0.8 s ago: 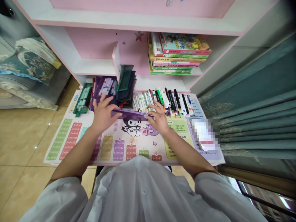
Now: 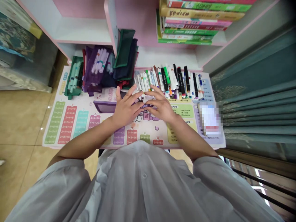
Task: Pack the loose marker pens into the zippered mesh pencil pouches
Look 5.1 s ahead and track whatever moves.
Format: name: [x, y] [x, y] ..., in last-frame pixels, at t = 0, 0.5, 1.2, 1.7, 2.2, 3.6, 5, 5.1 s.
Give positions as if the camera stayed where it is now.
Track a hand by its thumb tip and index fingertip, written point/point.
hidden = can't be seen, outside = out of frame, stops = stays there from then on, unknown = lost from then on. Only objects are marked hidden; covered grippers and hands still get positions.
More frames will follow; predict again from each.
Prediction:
purple mesh pencil pouch: [119, 108] [121, 109] [121, 109] [122, 109] [122, 109] [125, 109] [128, 108] [128, 108]
left hand: [144, 109]/[143, 107] [143, 106]/[142, 107] [142, 106]/[139, 109] [140, 106]/[137, 109] [138, 106]/[136, 109] [135, 104]/[133, 108] [131, 104]/[129, 107] [130, 104]/[129, 107]

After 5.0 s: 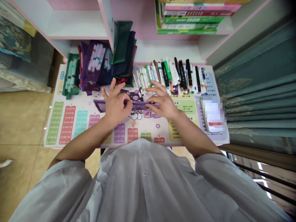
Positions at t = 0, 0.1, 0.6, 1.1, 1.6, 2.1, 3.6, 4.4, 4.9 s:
left hand: [130, 101]/[128, 104] [129, 101]/[128, 105] [127, 101]/[126, 104] [125, 101]/[125, 104] [124, 100]/[124, 103] [122, 99]/[121, 102] [115, 97]/[115, 98] [111, 96]/[109, 98] [108, 94]/[106, 97]
right hand: [146, 105]/[148, 105] [146, 105]/[148, 105] [147, 105]/[149, 105] [148, 104]/[151, 104] [149, 103]/[152, 103] [150, 102]/[152, 103] [151, 102]/[154, 102] [153, 101]/[155, 101] [153, 100]/[156, 101]

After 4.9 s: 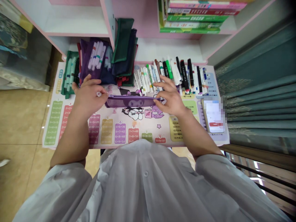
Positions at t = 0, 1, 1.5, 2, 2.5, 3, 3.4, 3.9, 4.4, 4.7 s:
purple mesh pencil pouch: [132, 102] [132, 102] [131, 105] [129, 107] [131, 117] [135, 112] [134, 110] stops
left hand: [109, 94]/[106, 97] [101, 93]/[100, 95] [99, 95]/[99, 97] [116, 99]/[117, 101] [131, 112]/[127, 117] [133, 106]/[130, 114] [127, 102]/[124, 110] stops
right hand: [155, 100]/[158, 101] [154, 100]/[158, 101] [154, 100]/[156, 101] [155, 98]/[155, 99] [151, 98]/[151, 95] [141, 108]/[145, 112] [142, 107]/[145, 111] [167, 81]/[169, 83] [176, 71]/[179, 71] [173, 73]/[177, 74]

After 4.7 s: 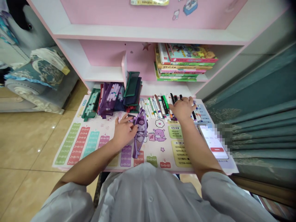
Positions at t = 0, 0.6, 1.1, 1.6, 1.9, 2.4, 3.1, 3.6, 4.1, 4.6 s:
chunky white marker with purple tip: hidden hidden [144, 121] [141, 127] [142, 123] [140, 128] hidden hidden hidden hidden
bright green marker: [166, 102] [166, 102] [166, 102] [166, 102] [166, 102] [166, 102] [163, 101] [152, 109] [144, 126] [139, 126]
right hand: [171, 104]/[174, 105] [171, 105]/[171, 108] [148, 129]/[151, 134] [141, 132]/[142, 133] [143, 129]/[145, 132] [141, 126]/[142, 127] [165, 107]/[167, 107] [154, 118]/[157, 123] [145, 133]/[147, 137] [139, 132]/[140, 132]

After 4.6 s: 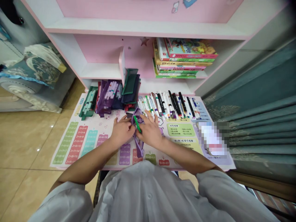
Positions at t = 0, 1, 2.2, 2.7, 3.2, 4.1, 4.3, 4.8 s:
white marker with dark green cap: hidden [152, 108] [137, 126] [136, 129] stops
white marker with purple cap: hidden hidden hidden hidden [153, 107] [140, 120] [137, 124] [136, 123]
right hand: [137, 130]/[138, 130] [152, 113]/[154, 111] [140, 135]/[140, 136] [140, 124]/[144, 126] [155, 111]/[158, 110] [144, 130]/[147, 133] [140, 134]/[142, 137] [136, 131]/[139, 131]

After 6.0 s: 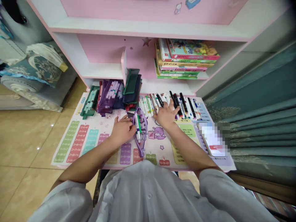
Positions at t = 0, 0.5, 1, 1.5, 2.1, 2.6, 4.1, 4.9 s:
brown marker: [153, 102] [155, 104] [147, 125] [136, 123] [135, 121] hidden hidden hidden
slim light green pen: hidden hidden hidden hidden hidden [150, 104] [150, 107] [135, 123]
right hand: [156, 113]/[158, 110] [159, 117]/[161, 120] [152, 133]/[157, 136] [140, 134]/[141, 136] [136, 133]/[137, 131] [140, 125]/[141, 127] [152, 115]/[153, 118] [139, 134]/[139, 132]

